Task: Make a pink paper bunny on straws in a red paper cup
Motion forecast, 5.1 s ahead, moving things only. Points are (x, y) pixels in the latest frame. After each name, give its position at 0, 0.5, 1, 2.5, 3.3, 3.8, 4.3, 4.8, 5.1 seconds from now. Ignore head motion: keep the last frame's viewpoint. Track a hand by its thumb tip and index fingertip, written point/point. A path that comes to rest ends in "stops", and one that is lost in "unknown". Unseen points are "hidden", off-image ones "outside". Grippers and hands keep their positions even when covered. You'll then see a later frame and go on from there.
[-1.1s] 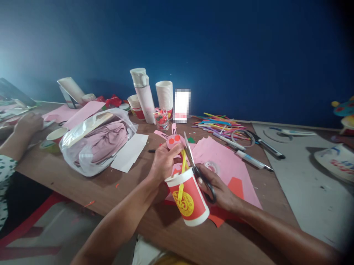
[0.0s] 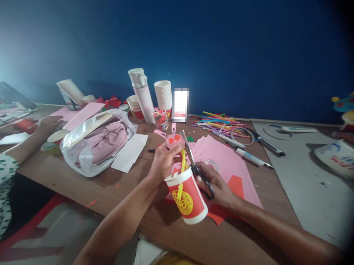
red paper cup with pink paper bunny on straws: (184, 187) (184, 187) (184, 187) (187, 188) (189, 193) (187, 192) (193, 186) (196, 188) (198, 186)
black-handled scissors: (195, 168) (195, 168) (197, 168) (204, 159) (231, 160) (234, 162) stops
left hand: (184, 144)/(182, 146) (184, 145)/(183, 147) (186, 145)/(183, 148) (184, 145)/(183, 147) (193, 152)/(189, 157) (192, 157)/(189, 156) (196, 169)/(195, 172) (196, 174)/(201, 172) (197, 175)/(203, 173)
right hand: (195, 177)/(189, 172) (196, 176)/(191, 174) (197, 176)/(193, 175) (201, 166)/(198, 162) (240, 166)/(236, 158) (190, 223)/(201, 163) (189, 201)/(193, 160) (195, 202)/(197, 158) (197, 200)/(198, 156)

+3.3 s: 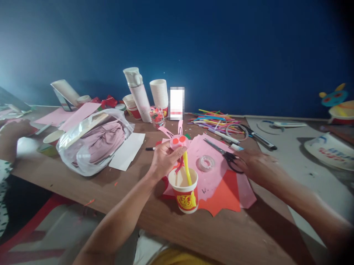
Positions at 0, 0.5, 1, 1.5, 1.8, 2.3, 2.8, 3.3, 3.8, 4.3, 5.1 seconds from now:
red paper cup with pink paper bunny on straws: (185, 186) (183, 185) (188, 180) (191, 181) (193, 180) (192, 182) (189, 183) (193, 173) (201, 167) (202, 164) (192, 178)
left hand: (188, 148)/(184, 153) (187, 152)/(184, 152) (191, 163)/(190, 166) (191, 167)/(195, 166) (192, 169)/(197, 167) (199, 174)/(197, 177) (192, 171)/(197, 165) (180, 153)/(183, 157) (183, 158)/(183, 159) (181, 155)/(186, 155) (201, 161)/(199, 154)
right hand: (234, 160)/(231, 153) (187, 215)/(197, 159) (185, 195)/(189, 156) (191, 195)/(192, 153) (193, 194)/(193, 151) (191, 197)/(189, 154) (191, 196)/(187, 168) (195, 184)/(195, 168) (203, 177)/(198, 154) (205, 172)/(198, 144) (194, 191)/(190, 156)

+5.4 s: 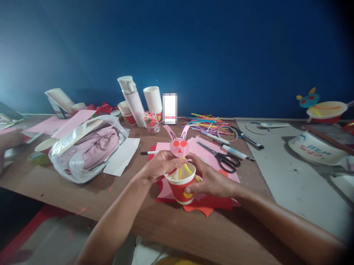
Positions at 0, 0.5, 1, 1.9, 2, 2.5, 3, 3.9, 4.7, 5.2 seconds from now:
red paper cup with pink paper bunny on straws: (181, 180) (178, 170) (179, 172) (180, 170) (180, 168) (186, 164) (193, 152) (195, 153) (191, 156) (185, 162)
left hand: (188, 162)/(189, 161) (183, 153)/(185, 152) (183, 156)/(188, 157) (185, 154)/(187, 155) (185, 154)/(187, 156) (184, 154)/(188, 150) (182, 157)/(181, 158) (183, 163)/(187, 156) (180, 163)/(184, 147) (185, 152)/(182, 151)
right hand: (186, 192)/(182, 157) (185, 172)/(191, 167) (189, 169)/(194, 172) (192, 166)/(189, 161) (189, 173)/(188, 156) (187, 173)/(187, 153) (194, 159)/(194, 143) (195, 159)/(195, 144) (191, 165)/(195, 151) (185, 173)/(187, 158)

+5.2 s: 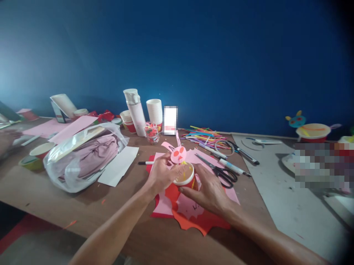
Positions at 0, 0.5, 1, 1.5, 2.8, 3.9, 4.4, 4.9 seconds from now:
red paper cup with pink paper bunny on straws: (184, 175) (180, 182) (182, 180) (182, 180) (184, 176) (194, 164) (192, 165) (189, 168)
left hand: (184, 165)/(181, 163) (183, 163)/(181, 165) (183, 164)/(178, 170) (181, 163)/(178, 168) (177, 165)/(179, 163) (178, 165)/(176, 165) (182, 163)/(177, 165) (181, 162)/(184, 165)
right hand: (183, 187)/(186, 170) (180, 194)/(179, 173) (182, 190)/(182, 172) (182, 190)/(182, 171) (184, 185)/(184, 167) (192, 169)/(200, 151) (190, 174)/(197, 154) (185, 178)/(193, 157)

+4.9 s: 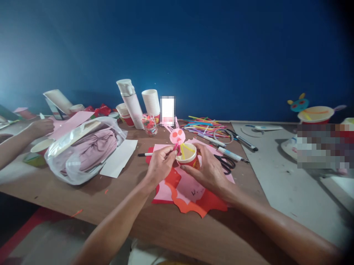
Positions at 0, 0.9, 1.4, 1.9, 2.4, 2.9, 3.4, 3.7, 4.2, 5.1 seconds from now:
red paper cup with pink paper bunny on straws: (186, 156) (183, 158) (183, 157) (182, 158) (183, 166) (185, 174) (186, 177) (185, 181) (188, 180) (185, 175)
left hand: (178, 151)/(181, 154) (177, 150)/(178, 155) (177, 149)/(179, 154) (173, 148)/(175, 154) (176, 155)/(178, 162) (182, 160)/(184, 167) (183, 161)/(186, 167) (184, 163)/(187, 170) (185, 162)/(187, 169) (184, 156)/(185, 167)
right hand: (182, 166)/(191, 146) (182, 168)/(187, 147) (181, 167)/(187, 146) (200, 153)/(199, 155) (197, 156)/(193, 157) (192, 162)/(187, 161) (191, 165)/(190, 162) (189, 167)/(189, 164) (191, 165)/(187, 165) (190, 159)/(189, 164)

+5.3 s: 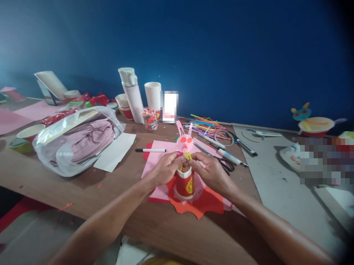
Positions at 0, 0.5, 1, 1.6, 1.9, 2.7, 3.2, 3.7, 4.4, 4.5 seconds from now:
red paper cup with pink paper bunny on straws: (185, 177) (188, 178) (189, 177) (191, 177) (185, 176) (189, 167) (186, 174) stops
left hand: (187, 157)/(185, 166) (189, 156)/(187, 167) (188, 155)/(188, 163) (188, 154)/(187, 163) (184, 153)/(181, 163) (184, 159)/(182, 164) (180, 156)/(181, 163) (179, 157)/(180, 162) (183, 155)/(181, 163) (182, 155)/(182, 162)
right hand: (190, 160)/(188, 166) (193, 158)/(197, 171) (192, 157)/(194, 169) (192, 155)/(193, 166) (189, 156)/(187, 165) (198, 159)/(198, 163) (195, 157)/(195, 167) (197, 160)/(197, 168) (192, 159)/(195, 169) (192, 158)/(194, 168)

